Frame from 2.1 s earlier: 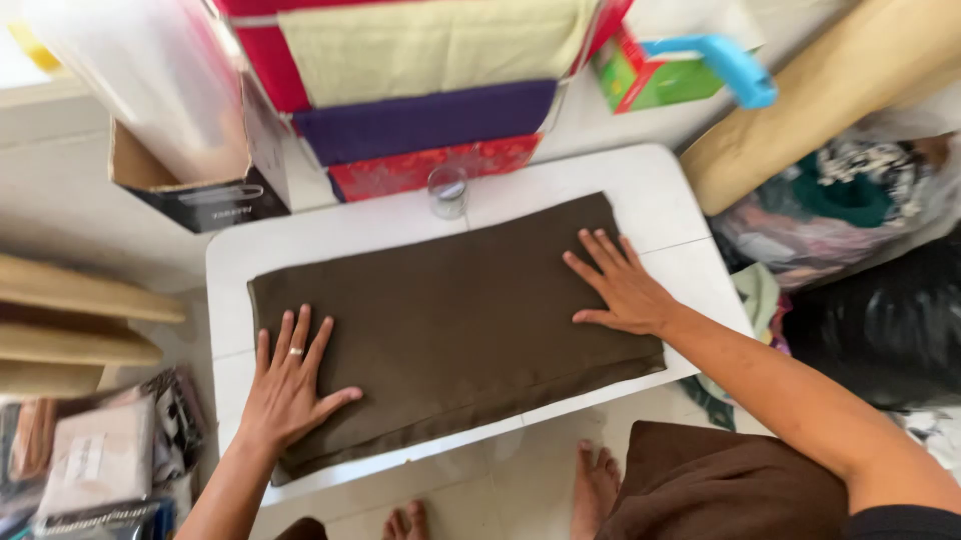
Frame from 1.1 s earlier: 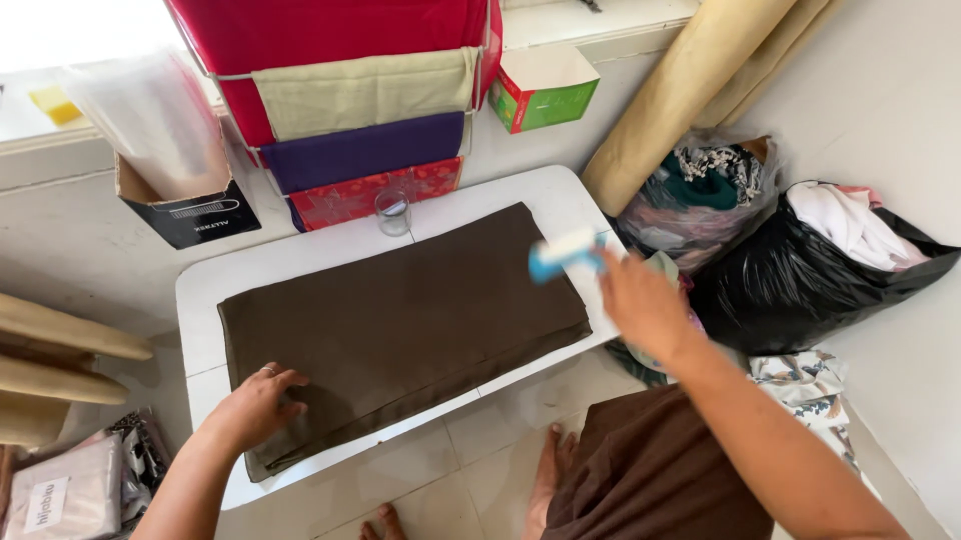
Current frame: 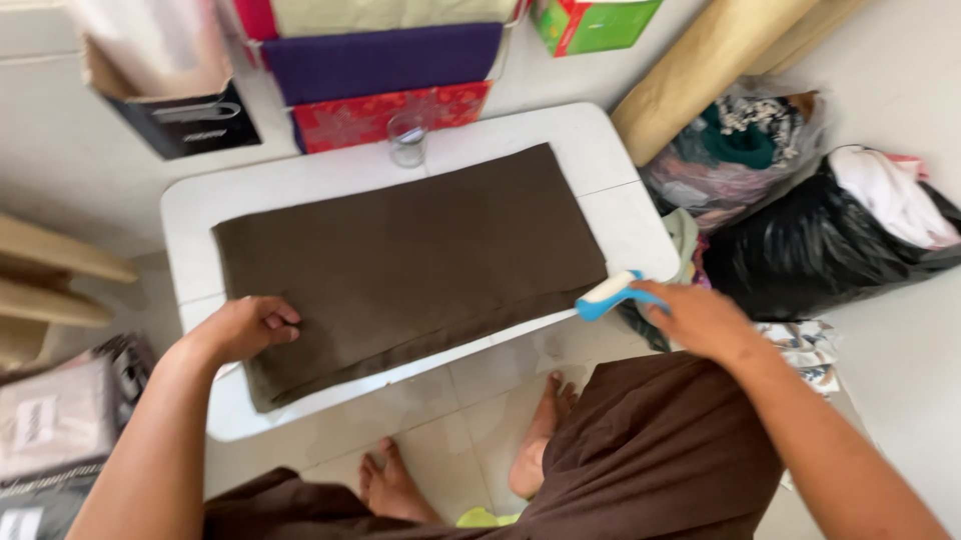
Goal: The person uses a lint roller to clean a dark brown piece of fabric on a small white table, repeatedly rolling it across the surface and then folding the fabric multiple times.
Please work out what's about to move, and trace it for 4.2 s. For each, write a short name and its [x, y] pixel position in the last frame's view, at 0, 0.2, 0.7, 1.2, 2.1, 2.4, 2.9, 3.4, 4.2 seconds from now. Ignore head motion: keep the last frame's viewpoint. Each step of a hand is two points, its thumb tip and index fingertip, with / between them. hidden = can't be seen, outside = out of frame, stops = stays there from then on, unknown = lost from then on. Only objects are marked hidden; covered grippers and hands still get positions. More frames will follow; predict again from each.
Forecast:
blue and white lint roller: [613, 295] [580, 257] [328, 334] [401, 310] [351, 298] [256, 338] [312, 245] [327, 231] [585, 275]
left hand: [293, 339]/[295, 321] [288, 361]/[298, 348] [244, 327]/[249, 318] [268, 363]/[268, 339] [233, 338]/[229, 323] [220, 334]/[214, 306] [279, 355]/[275, 329] [276, 360]/[267, 328] [277, 336]/[273, 325]
right hand: [652, 305]/[635, 287] [618, 263]/[594, 245] [362, 327]/[338, 325] [443, 305]/[416, 299] [387, 289]/[361, 285] [294, 330]/[264, 325] [344, 234]/[317, 228] [364, 222]/[332, 213] [610, 309]/[607, 268]

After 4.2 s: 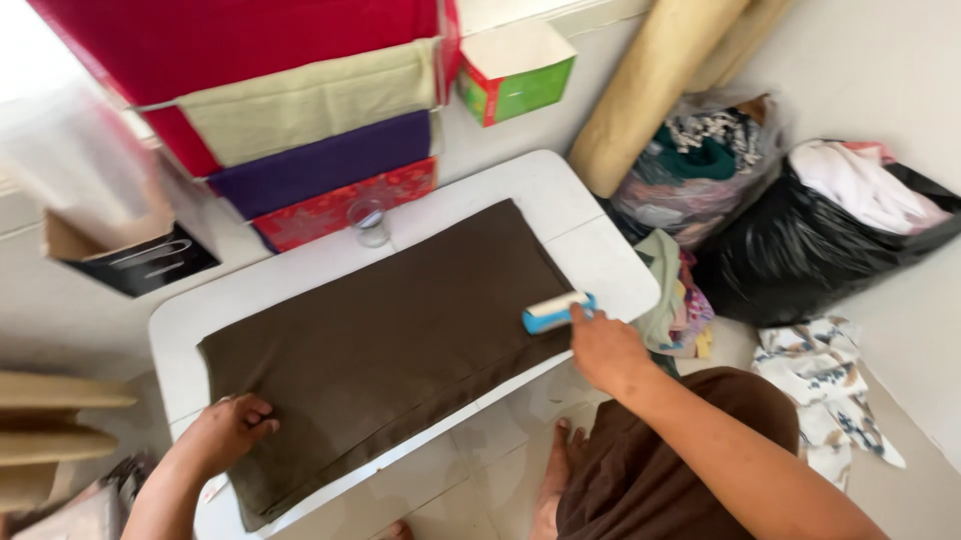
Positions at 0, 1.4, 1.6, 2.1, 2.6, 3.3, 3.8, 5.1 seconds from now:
blue and white lint roller: [560, 312] [532, 329] [451, 360] [260, 461] [584, 330] [474, 223] [344, 342] [558, 338]
left hand: [272, 426]/[268, 415] [266, 490]/[275, 472] [242, 496]/[261, 491] [220, 477]/[227, 458] [242, 475]/[239, 473] [236, 486]/[237, 465] [224, 499]/[226, 485] [242, 467]/[237, 452]
right hand: [587, 344]/[577, 302] [572, 316]/[545, 309] [493, 348]/[461, 341] [285, 455]/[268, 442] [617, 328]/[599, 312] [491, 241]/[489, 216] [371, 333]/[359, 321] [584, 351]/[580, 331]

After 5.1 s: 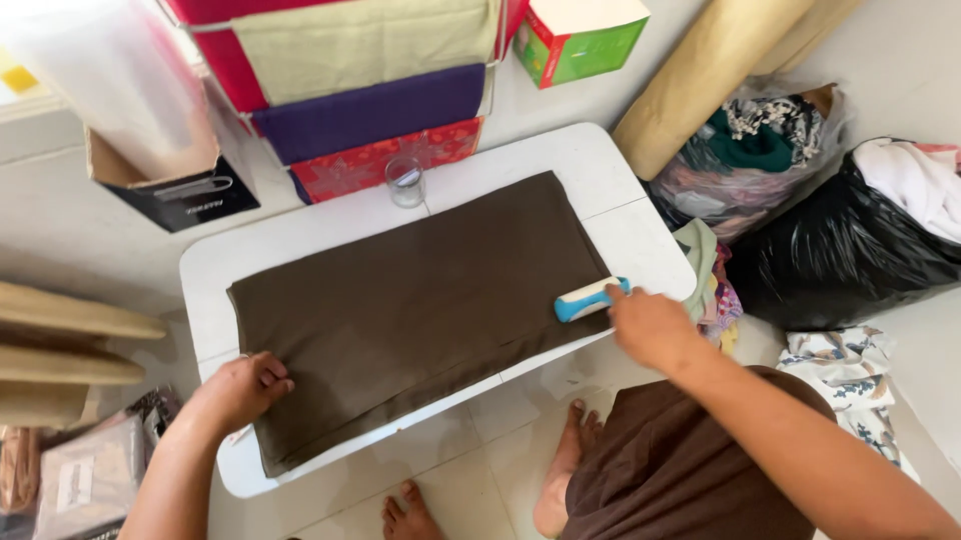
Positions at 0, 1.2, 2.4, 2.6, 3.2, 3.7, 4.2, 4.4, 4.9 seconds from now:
blue and white lint roller: [592, 299] [510, 319] [590, 280] [516, 271] [225, 387] [287, 308] [228, 315] [343, 276] [571, 213]
left hand: [287, 389]/[282, 376] [268, 410]/[268, 398] [254, 391]/[264, 375] [228, 379]/[238, 371] [207, 385]/[207, 365] [250, 403]/[258, 390] [267, 405]/[270, 386] [259, 405]/[262, 386] [253, 377]/[251, 369]
right hand: [617, 312]/[613, 294] [568, 298]/[542, 291] [651, 264]/[619, 257] [579, 252]/[548, 241] [290, 360]/[256, 360] [367, 278]/[341, 277] [295, 293]/[262, 288] [407, 259]/[378, 253] [613, 222]/[592, 193]

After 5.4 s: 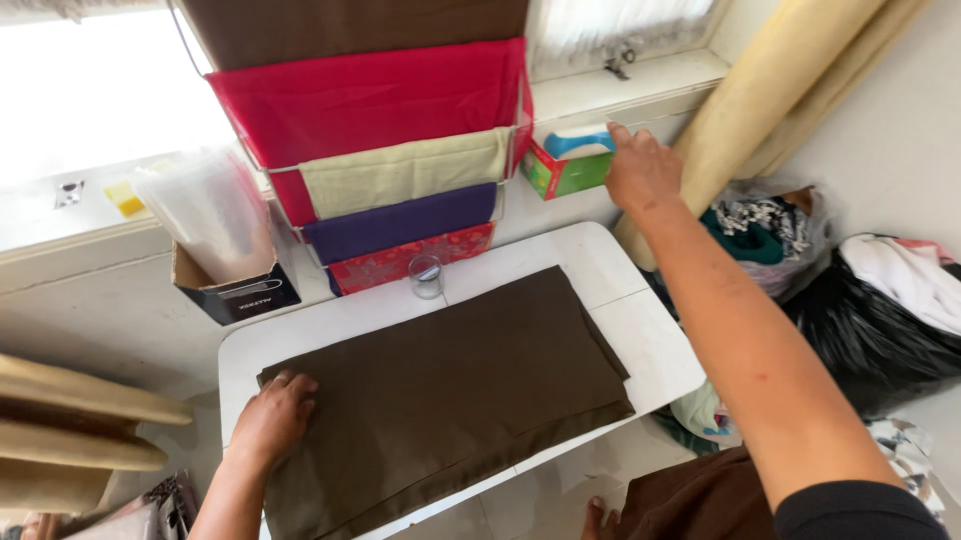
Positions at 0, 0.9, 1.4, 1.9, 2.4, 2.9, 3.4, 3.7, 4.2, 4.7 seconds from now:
dark brown fabric: [447, 397] [447, 397] [454, 429] [449, 422] [440, 434] [443, 436] [451, 446] [449, 466] [427, 341] [421, 414]
blue and white lint roller: [580, 143] [571, 208] stops
left hand: [306, 404]/[311, 390] [275, 417]/[278, 403] [261, 478]/[280, 468] [290, 527]/[305, 518] [328, 489]/[326, 442] [324, 531]/[316, 502] [304, 478]/[283, 443] [245, 526]/[221, 535] [154, 398]/[141, 385] outside
right hand: [620, 163]/[611, 124] [556, 306]/[552, 298] [604, 340]/[599, 338] [607, 378]/[598, 380] [526, 395]/[519, 347] [580, 412]/[570, 398] [564, 361]/[567, 332] [618, 366]/[614, 359] [643, 237]/[630, 233] [603, 395]/[586, 393]

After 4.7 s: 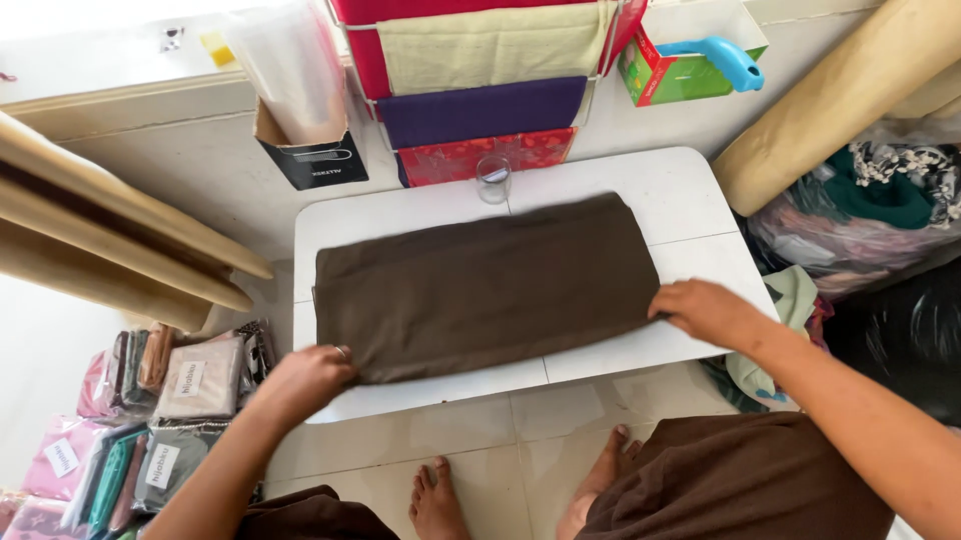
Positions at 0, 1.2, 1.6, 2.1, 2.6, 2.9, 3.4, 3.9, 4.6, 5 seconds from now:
blue and white lint roller: [710, 51] [710, 51] [710, 51] [716, 64] [647, 216] [647, 185] [611, 295] [352, 337] [687, 265] [572, 269]
left hand: [348, 380]/[347, 383] [388, 329]/[362, 272] [381, 339]/[380, 281] [376, 344]/[372, 285] [379, 338]/[377, 296] [366, 344]/[365, 292] [359, 330]/[355, 291] [328, 307]/[349, 260] [360, 350]/[364, 291] [346, 332]/[360, 288]
right hand: [671, 320]/[653, 314] [607, 305]/[607, 240] [681, 59]/[754, 3] [752, 128]/[766, 85] [662, 240]/[666, 217] [653, 209]/[663, 190] [670, 292]/[658, 285] [393, 339]/[373, 327] [741, 264]/[709, 257] [596, 270]/[579, 260]

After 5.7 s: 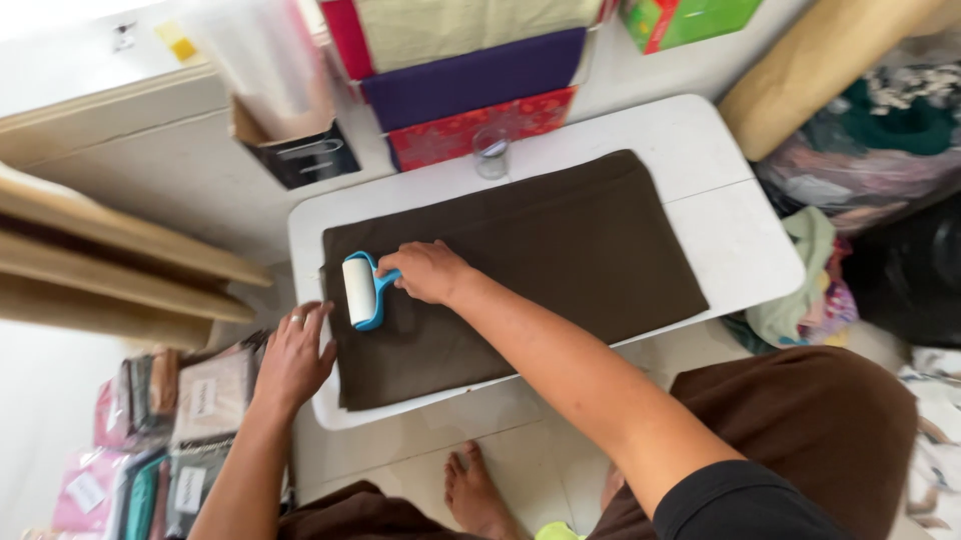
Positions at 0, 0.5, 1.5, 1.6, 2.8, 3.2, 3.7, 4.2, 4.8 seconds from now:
blue and white lint roller: [365, 289] [657, 213] [333, 258] [358, 250] [606, 170] [625, 188] [622, 241] [609, 201] [553, 280]
left hand: [331, 348]/[329, 309] [339, 351]/[339, 327] [341, 344]/[343, 319] [332, 343]/[336, 320] [335, 333]/[344, 299] [331, 324]/[338, 301] [337, 325]/[341, 300] [318, 336]/[324, 311] [312, 310]/[314, 285]
right hand: [398, 280]/[382, 276] [694, 201]/[680, 191] [363, 249]/[340, 244] [388, 240]/[364, 234] [638, 176]/[628, 173] [651, 193]/[649, 185] [642, 263]/[642, 256] [620, 230]/[630, 217] [592, 270]/[564, 266]

